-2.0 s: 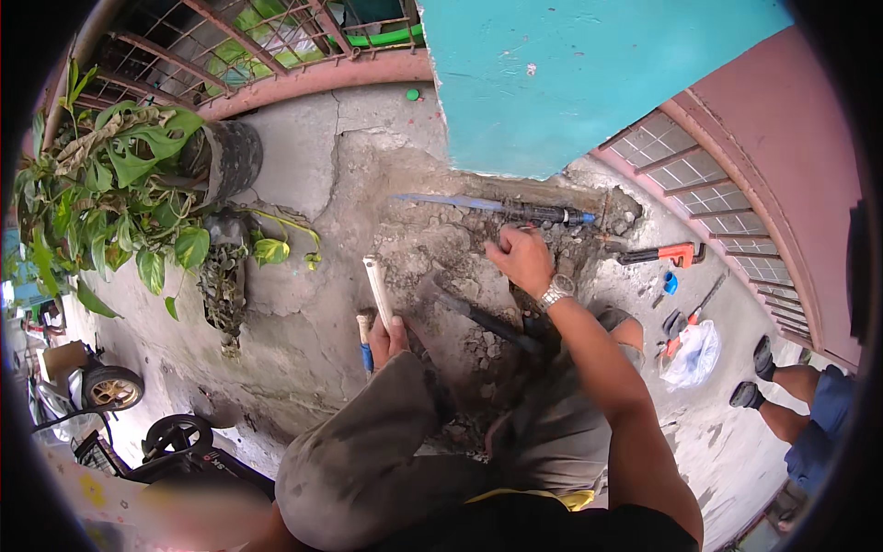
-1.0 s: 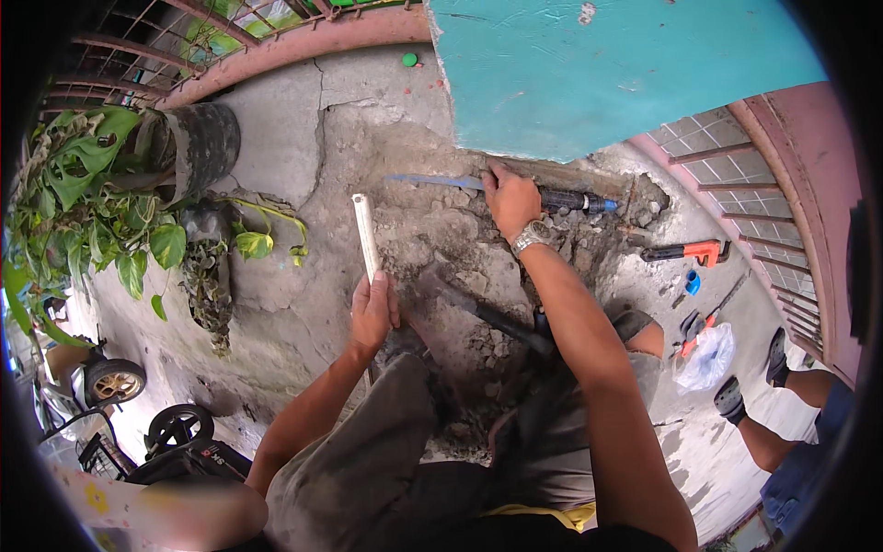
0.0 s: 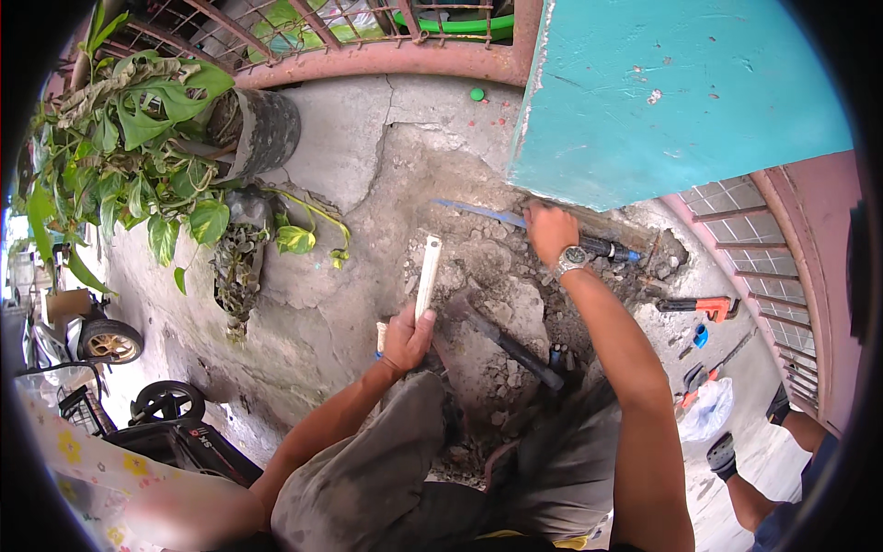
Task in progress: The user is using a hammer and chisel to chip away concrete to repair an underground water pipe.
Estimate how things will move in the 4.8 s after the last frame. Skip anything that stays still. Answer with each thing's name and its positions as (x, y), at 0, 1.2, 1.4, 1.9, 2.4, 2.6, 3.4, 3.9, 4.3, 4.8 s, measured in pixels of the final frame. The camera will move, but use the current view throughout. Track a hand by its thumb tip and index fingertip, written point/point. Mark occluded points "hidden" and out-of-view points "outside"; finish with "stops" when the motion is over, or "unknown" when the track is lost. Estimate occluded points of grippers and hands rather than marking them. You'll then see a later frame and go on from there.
wedge-shaped gray concrete chunk: hidden hidden hidden hidden (507, 211) (515, 208) (506, 208) (520, 213) (506, 212) (498, 194)
right hand: (531, 212)/(534, 208) (551, 233)/(554, 222) (540, 256)/(543, 231) (498, 198)/(507, 203) (492, 204)/(512, 204) (491, 211)/(515, 214) (480, 209)/(513, 208) (490, 211)/(525, 205) (486, 206)/(519, 200) (474, 187)/(483, 194)

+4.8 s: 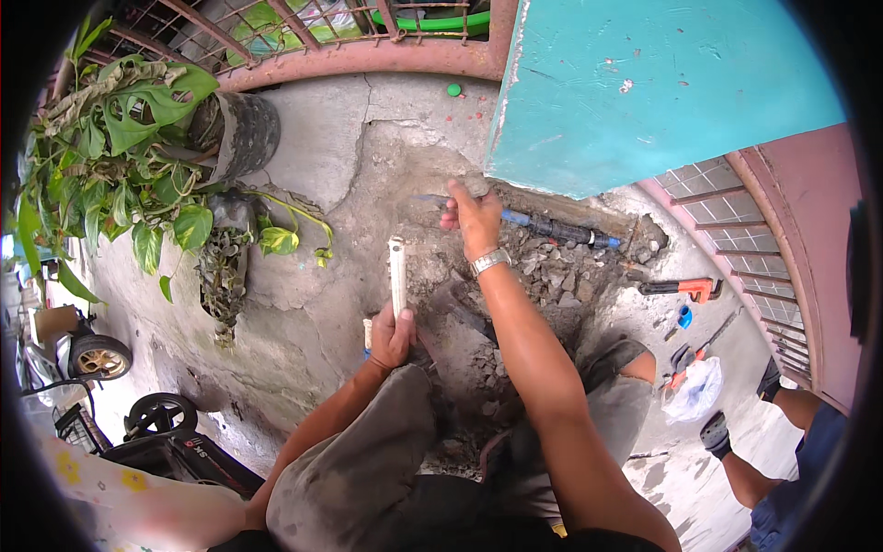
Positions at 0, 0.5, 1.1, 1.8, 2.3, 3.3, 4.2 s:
short white plastic pipe: (399, 288) (381, 285) (399, 234) (521, 248) (404, 232) (383, 301) (438, 268)
claw hammer with black grip: (477, 323) (477, 323) (477, 323) (477, 323) (477, 323) (477, 323) (497, 343)
wedge-shaped gray concrete chunk: (473, 188) (483, 232) hidden hidden hidden (554, 301) (554, 301)
left hand: (406, 310)/(412, 316) (396, 307)/(407, 314) (423, 246)/(419, 258) (495, 245)/(503, 271) (421, 244)/(438, 263) (393, 317)/(408, 330) (445, 279)/(455, 303)
right hand: (450, 182)/(458, 188) (488, 241)/(501, 225) (496, 215)/(503, 211) (516, 205)/(514, 199) (520, 230)/(519, 223) (440, 208)/(437, 201) (503, 355)/(514, 332)

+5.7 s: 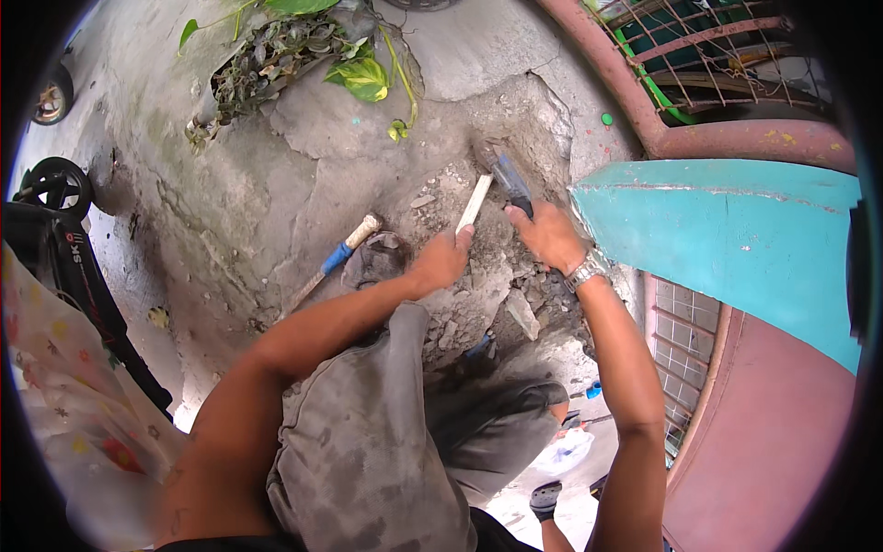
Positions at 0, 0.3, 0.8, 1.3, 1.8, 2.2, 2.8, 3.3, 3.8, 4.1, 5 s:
short white plastic pipe: (468, 218) (466, 213) (453, 185) (462, 195) (472, 210) (474, 252) (248, 199) (250, 210) stops
claw hammer with black grip: (516, 193) (515, 180) (556, 133) (507, 167) (523, 343) (523, 352) (505, 346) (500, 342) (503, 336) (523, 374) (564, 389)
chisel with blue and white handle: (335, 258) (335, 258) (335, 258) (335, 258) (335, 258) (335, 258) (335, 258) (322, 252) (369, 143) (543, 268) (558, 302)
left hand: (464, 224)/(456, 248) (465, 226)/(458, 255) (456, 195)/(451, 225) (463, 195)/(456, 223) (455, 229)/(422, 235) (443, 261)/(413, 260) (259, 218)/(238, 200) (316, 279)/(306, 257) (420, 111)/(414, 98) (575, 273)/(545, 269) (548, 311)/(557, 300)
right hand: (510, 200)/(526, 214) (506, 190)/(525, 205) (541, 156)/(546, 193) (503, 174)/(526, 192) (509, 350)/(507, 365) (513, 350)/(511, 361) (495, 357)/(491, 347) (486, 354)/(482, 345) (480, 353)/(480, 351) (486, 380)/(487, 393) (522, 413)/(526, 431)

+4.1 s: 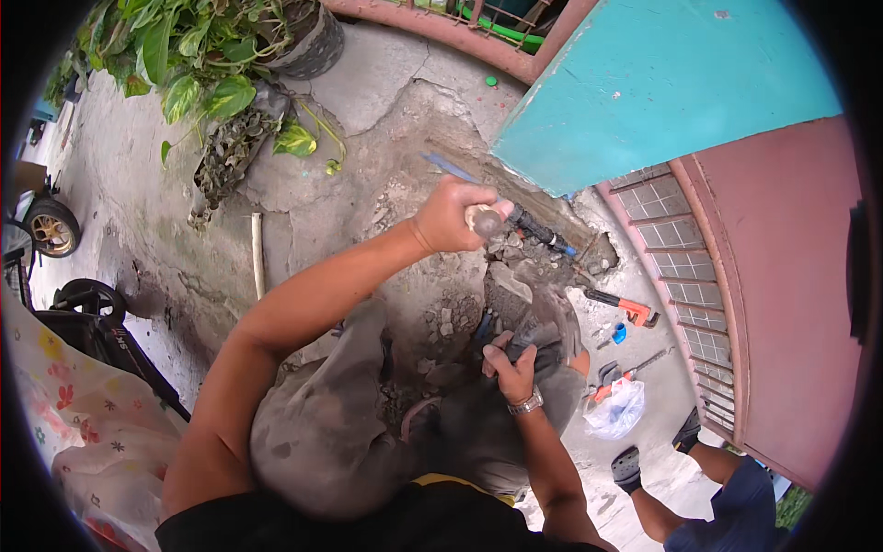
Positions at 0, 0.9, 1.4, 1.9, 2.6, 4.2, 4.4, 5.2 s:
claw hammer with black grip: (527, 335) (561, 333) (567, 325) (565, 324) (709, 364) (805, 454) (560, 323) (632, 387)
chisel with blue and white handle: (484, 222) (532, 257) (520, 266) (526, 249) (525, 244) (518, 242) (518, 259) (511, 271)
left hand: (506, 212)/(480, 220) (524, 267)/(528, 254) (519, 266)/(513, 259) (518, 259)/(517, 250) (529, 251)/(511, 245) (518, 248)/(510, 242) (508, 255)/(508, 244) (498, 282)/(507, 271)
right hand: (489, 348)/(494, 361) (527, 368)/(537, 384) (539, 360)/(545, 372) (545, 354)/(554, 363) (641, 371)/(643, 392) (694, 379)/(701, 404) (537, 354)/(544, 360) (575, 387)/(578, 401)

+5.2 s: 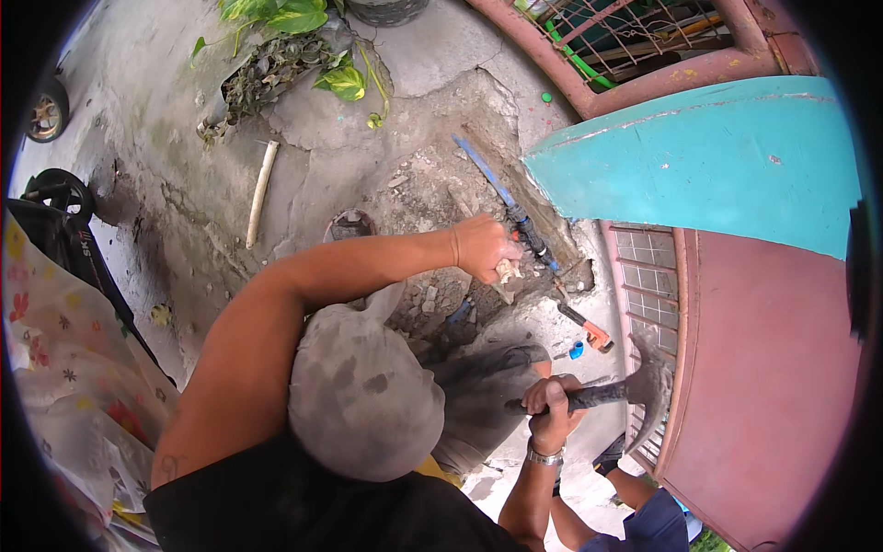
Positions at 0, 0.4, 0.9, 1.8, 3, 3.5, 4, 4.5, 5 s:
claw hammer with black grip: (602, 395) (499, 329) (508, 329) (635, 483) (551, 365) (501, 318) (500, 317) (488, 325) (524, 350)
chisel with blue and white handle: (506, 268) (494, 248) (500, 249) (510, 255) (522, 269) (509, 246) (506, 248) (489, 253) (459, 258)
left hand: (492, 274)/(503, 267) (491, 255)/(494, 247) (494, 263)/(500, 252) (496, 258)/(503, 249) (508, 273)/(519, 265) (499, 249)/(509, 243) (498, 253)/(514, 244) (495, 255)/(496, 245) (463, 266)/(465, 260)
right hand: (555, 385)/(552, 398) (478, 348)/(486, 362) (466, 340)/(471, 348) (655, 477)/(635, 479) (518, 354)/(512, 368) (463, 336)/(466, 350) (455, 325)/(459, 333) (457, 330)/(460, 342) (492, 343)/(494, 355)

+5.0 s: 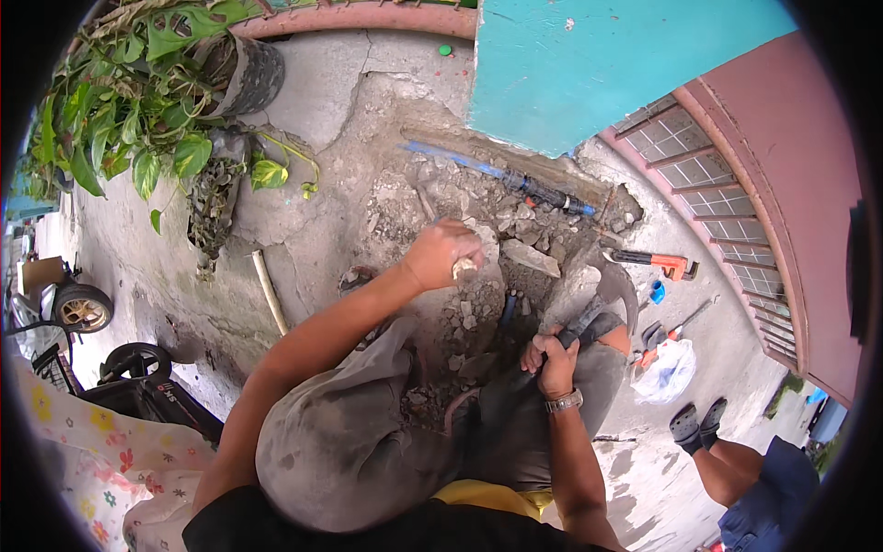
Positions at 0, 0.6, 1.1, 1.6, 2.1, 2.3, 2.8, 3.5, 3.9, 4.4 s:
claw hammer with black grip: (579, 328) (623, 375) (582, 378) (562, 339) (679, 492) (570, 342) (564, 344) (739, 466) (623, 355) (620, 353)
chisel with blue and white handle: (464, 265) (510, 272) (487, 275) (532, 254) (528, 239) (532, 266) (539, 259) (532, 246) (534, 240) (531, 252)
left hand: (472, 270)/(469, 265) (524, 272)/(512, 271) (481, 276)/(491, 264) (531, 262)/(536, 253) (528, 247)/(529, 238) (527, 266)/(527, 253) (529, 268)/(530, 255) (522, 259)/(524, 246) (525, 250)/(532, 235) (520, 260)/(524, 246)
right hand: (540, 336)/(547, 348) (568, 369)/(573, 379) (536, 392)/(543, 400) (526, 367)/(536, 372) (686, 460)/(666, 466) (534, 373)/(543, 384) (529, 372)/(531, 385) (697, 437)/(688, 453) (574, 379)/(580, 391) (569, 379)/(578, 388)

